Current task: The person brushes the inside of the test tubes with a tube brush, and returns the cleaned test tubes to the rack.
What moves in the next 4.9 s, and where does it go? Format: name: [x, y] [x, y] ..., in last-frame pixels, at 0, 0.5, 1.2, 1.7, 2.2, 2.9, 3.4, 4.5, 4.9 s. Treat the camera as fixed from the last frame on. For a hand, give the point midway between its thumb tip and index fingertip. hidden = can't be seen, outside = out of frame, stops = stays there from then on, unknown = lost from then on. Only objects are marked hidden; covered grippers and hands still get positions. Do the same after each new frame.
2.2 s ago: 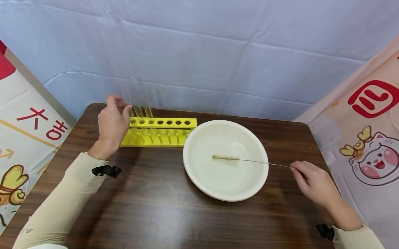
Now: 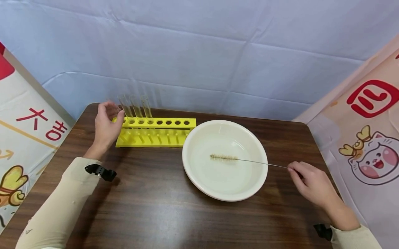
wire tube brush: [250, 161] [250, 161] [249, 162] [250, 163] [254, 163] [260, 152] [260, 150] [257, 152] [249, 153]
clear glass test tube: [117, 114] [117, 115] [116, 114] [109, 106] [111, 103] [143, 127] [165, 132] [177, 138] [185, 141]
left hand: [123, 108] [124, 110] [120, 106] [110, 94] [120, 96] [158, 125] [179, 130] [192, 138] [198, 141]
right hand: [292, 170] [292, 170] [291, 173] [294, 172] [302, 169] [313, 164] [314, 165] [308, 166] [301, 165]

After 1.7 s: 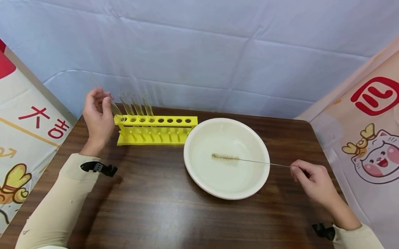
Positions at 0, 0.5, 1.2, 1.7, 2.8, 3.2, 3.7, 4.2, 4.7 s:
wire tube brush: [252, 161] [256, 161] [262, 150] [262, 148] [259, 150] [251, 151] [234, 146] [215, 145] [214, 144]
clear glass test tube: [110, 104] [112, 101] [145, 125] [167, 130] [179, 136] [186, 139] [193, 138] [203, 142] [203, 141]
left hand: [111, 92] [121, 94] [159, 123] [181, 129] [193, 136] [199, 139] [207, 138] [215, 143] [216, 142]
right hand: [296, 171] [305, 167] [316, 162] [317, 163] [311, 164] [303, 164] [284, 160] [260, 160] [262, 161]

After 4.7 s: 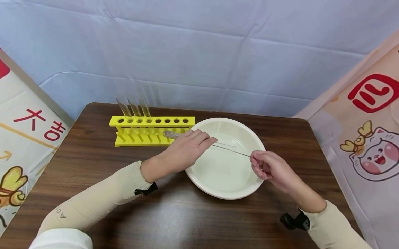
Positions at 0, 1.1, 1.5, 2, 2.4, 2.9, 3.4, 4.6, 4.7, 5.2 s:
wire tube brush: [212, 144] [220, 147] [226, 147] [232, 149] [237, 151] [242, 155] [245, 155] [249, 152] [249, 152] [239, 151]
clear glass test tube: [200, 141] [195, 141] [191, 140] [185, 139] [181, 139] [181, 139] [180, 139] [176, 137] [177, 137] [183, 139]
left hand: [214, 142] [208, 142] [204, 142] [199, 140] [195, 140] [194, 142] [194, 142] [192, 140] [193, 140] [198, 141]
right hand: [260, 161] [267, 161] [276, 160] [284, 161] [288, 164] [295, 169] [302, 173] [301, 157] [301, 155] [288, 152]

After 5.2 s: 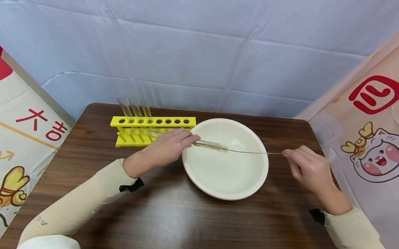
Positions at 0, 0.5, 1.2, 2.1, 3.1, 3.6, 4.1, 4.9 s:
wire tube brush: [239, 151] [224, 149] [209, 144] [212, 145] [228, 146] [235, 147] [240, 150] [249, 154]
clear glass test tube: [184, 140] [192, 141] [198, 141] [196, 140] [188, 138] [185, 138] [181, 138] [181, 139]
left hand: [199, 141] [207, 143] [213, 144] [209, 144] [202, 141] [199, 140] [196, 141] [195, 142]
right hand: [289, 153] [273, 155] [254, 156] [259, 160] [280, 160] [287, 162] [293, 168] [309, 169]

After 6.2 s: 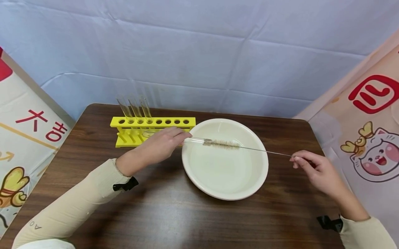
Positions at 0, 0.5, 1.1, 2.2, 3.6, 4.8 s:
wire tube brush: [248, 148] [246, 148] [228, 147] [208, 146] [217, 148] [237, 148]
clear glass test tube: [178, 138] [180, 138] [185, 140] [197, 142] [193, 141] [187, 139]
left hand: [192, 140] [194, 141] [200, 143] [210, 146] [206, 145] [200, 141]
right hand: [297, 159] [302, 156] [278, 153] [257, 164] [266, 160] [289, 162]

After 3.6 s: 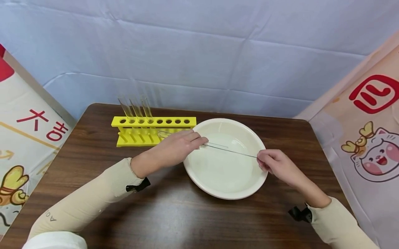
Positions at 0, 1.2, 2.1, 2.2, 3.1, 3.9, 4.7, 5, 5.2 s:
wire tube brush: [217, 147] [237, 147] [249, 153] [250, 154] [254, 147] [257, 160] [248, 162] stops
clear glass test tube: [193, 140] [187, 139] [181, 138] [182, 139] [180, 137] [169, 130] [110, 101] [103, 97] [105, 101]
left hand: [206, 144] [200, 141] [195, 141] [196, 141] [194, 140] [185, 131] [120, 90] [110, 87] [109, 90]
right hand: [265, 159] [288, 161] [306, 167] [307, 169] [305, 160] [302, 166] [291, 173] stops

